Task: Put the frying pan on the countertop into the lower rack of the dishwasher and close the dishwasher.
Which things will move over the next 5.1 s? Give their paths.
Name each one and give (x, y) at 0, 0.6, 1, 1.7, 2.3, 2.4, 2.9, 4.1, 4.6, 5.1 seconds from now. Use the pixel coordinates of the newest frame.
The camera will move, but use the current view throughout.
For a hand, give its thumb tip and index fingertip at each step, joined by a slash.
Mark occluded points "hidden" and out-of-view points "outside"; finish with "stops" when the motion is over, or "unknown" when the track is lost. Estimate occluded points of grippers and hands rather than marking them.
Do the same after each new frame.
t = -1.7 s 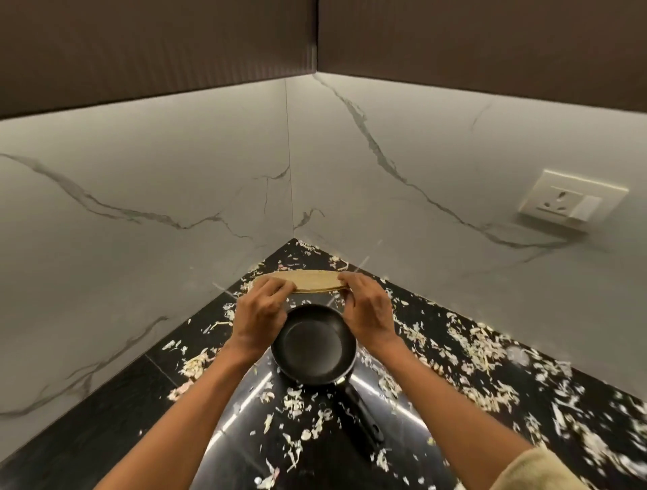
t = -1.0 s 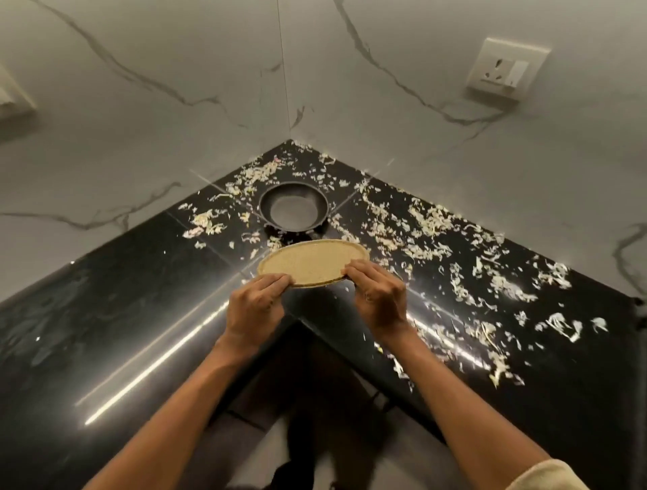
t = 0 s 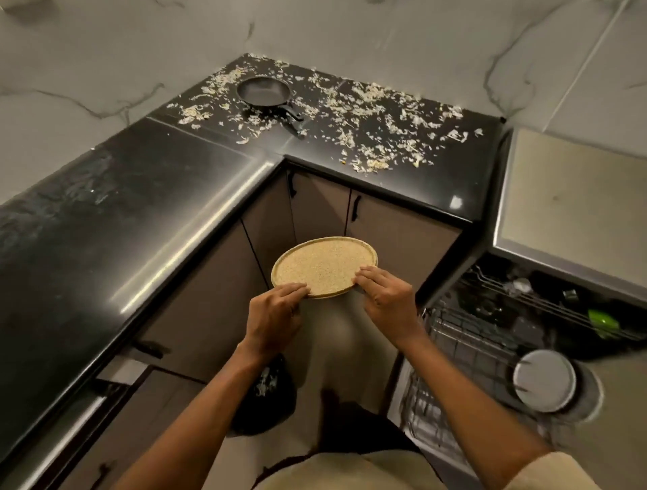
tan speckled plate: (325, 266) (397, 389) (471, 469) outside outside outside outside (543, 378) stops
left hand: (295, 308)/(308, 292) (375, 456)/(394, 440) outside outside outside outside outside (583, 411)/(555, 400) (582, 417)/(554, 400) (611, 420)/(575, 403)
right hand: (366, 286)/(357, 277) (462, 437)/(449, 426) outside outside outside outside outside (584, 373)/(569, 370) (575, 380)/(560, 374) (600, 402)/(575, 386)

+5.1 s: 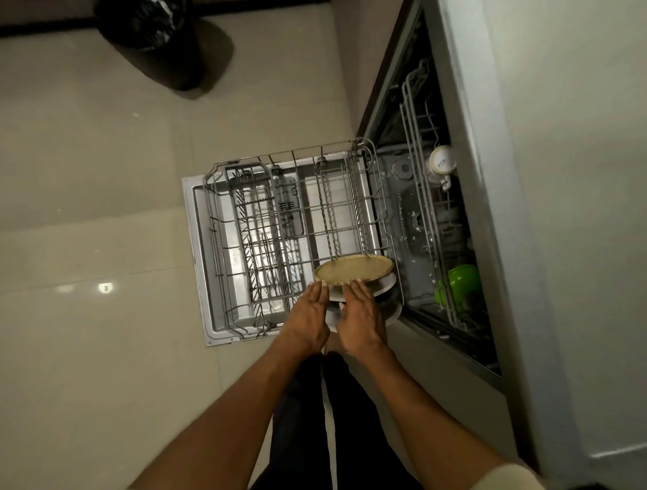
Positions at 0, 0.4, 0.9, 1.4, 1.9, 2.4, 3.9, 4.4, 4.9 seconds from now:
left hand: (323, 316)/(321, 277) (288, 305)/(279, 257) (81, 295)/(91, 225) outside outside outside outside outside outside
right hand: (341, 303)/(347, 276) (294, 294)/(300, 250) (123, 284)/(149, 229) outside outside outside outside outside outside

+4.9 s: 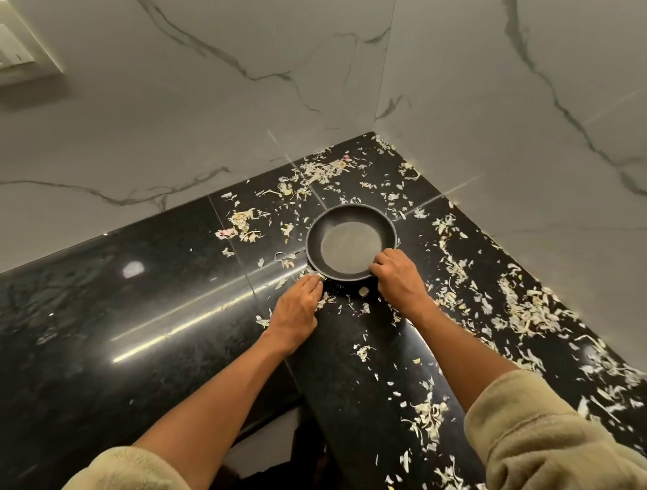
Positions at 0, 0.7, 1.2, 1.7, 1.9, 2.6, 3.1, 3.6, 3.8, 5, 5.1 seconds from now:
small frying pan with teal underside: (351, 242) (368, 265) (390, 373) outside outside outside hidden hidden hidden outside outside
left hand: (296, 313)/(316, 286) (274, 321)/(296, 291) (266, 414)/(294, 384) outside outside outside outside unknown
right hand: (384, 276)/(377, 273) (385, 315)/(370, 308) (393, 462)/(375, 449) outside outside unknown

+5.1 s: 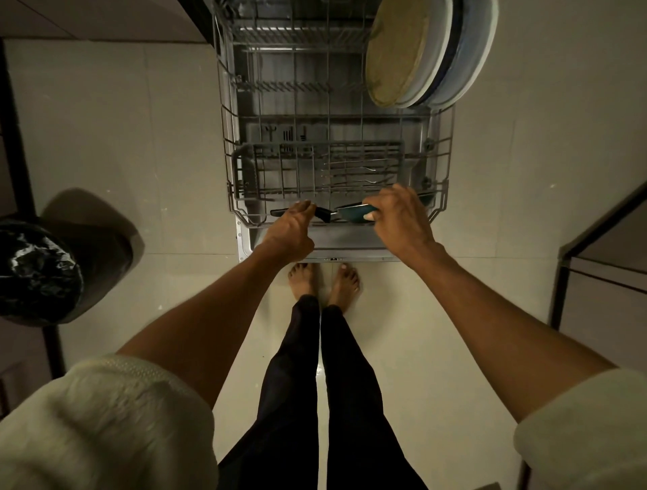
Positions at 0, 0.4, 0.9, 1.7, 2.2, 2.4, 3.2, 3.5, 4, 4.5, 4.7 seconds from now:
small frying pan with teal underside: (372, 210) (359, 208) (359, 209) (338, 212) (352, 210) (359, 211) (379, 210) (381, 211) (387, 209) (387, 209) (389, 198)
left hand: (304, 240)/(312, 199) (301, 235)/(306, 198) (301, 234)/(311, 202) (300, 239)/(304, 204) (309, 243)/(316, 206) (316, 241)/(323, 204) (328, 245)/(337, 207) (331, 244)/(339, 207) (322, 254)/(327, 220) (323, 229)/(327, 221) (325, 229)/(329, 221)
right hand: (376, 213)/(366, 204) (355, 209)/(349, 201) (363, 211)/(353, 207) (334, 222)/(333, 209) (361, 216)/(353, 208) (371, 217)/(365, 210) (382, 220)/(374, 205) (379, 224)/(372, 200) (385, 248)/(383, 234) (373, 225)/(371, 217) (371, 218)/(370, 214)

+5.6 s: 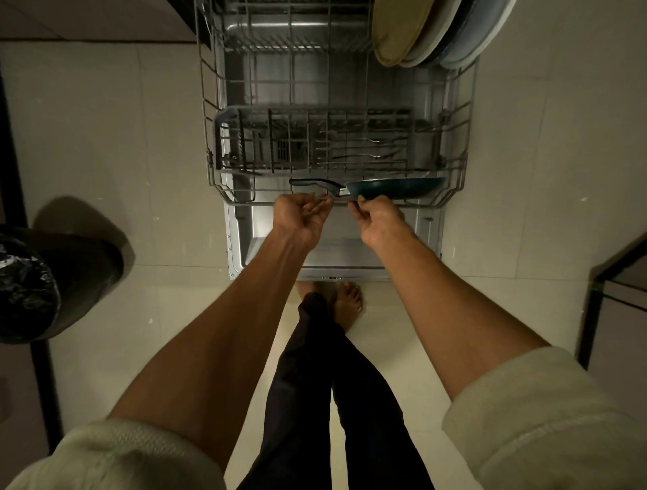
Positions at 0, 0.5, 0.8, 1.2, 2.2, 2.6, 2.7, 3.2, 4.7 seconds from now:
tan speckled plate: (399, 24) outside outside outside hidden hidden hidden hidden hidden
small frying pan with teal underside: (395, 188) (400, 109) (404, 56) outside outside outside stops
lower wire dishwasher rack: (337, 81) (335, 4) outside outside outside outside stops
left hand: (313, 202)/(320, 192) (313, 119)/(326, 107) (309, 40)/(324, 30) outside outside outside (276, 21)/(302, 9) (264, 215)/(286, 207) (283, 297)/(290, 287)
right hand: (354, 199)/(359, 193) (342, 124)/(348, 112) (344, 70)/(346, 55) (347, 14)/outside outside (347, 1)/outside (346, 26)/(348, 9) (352, 214)/(354, 199) (357, 303)/(360, 287)

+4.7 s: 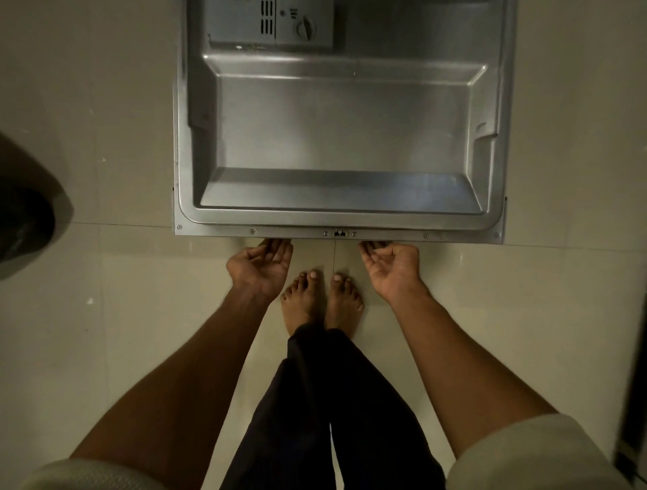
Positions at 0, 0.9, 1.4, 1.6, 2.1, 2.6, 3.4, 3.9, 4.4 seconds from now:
stainless steel dishwasher door: (344, 71) outside outside hidden outside outside outside stops

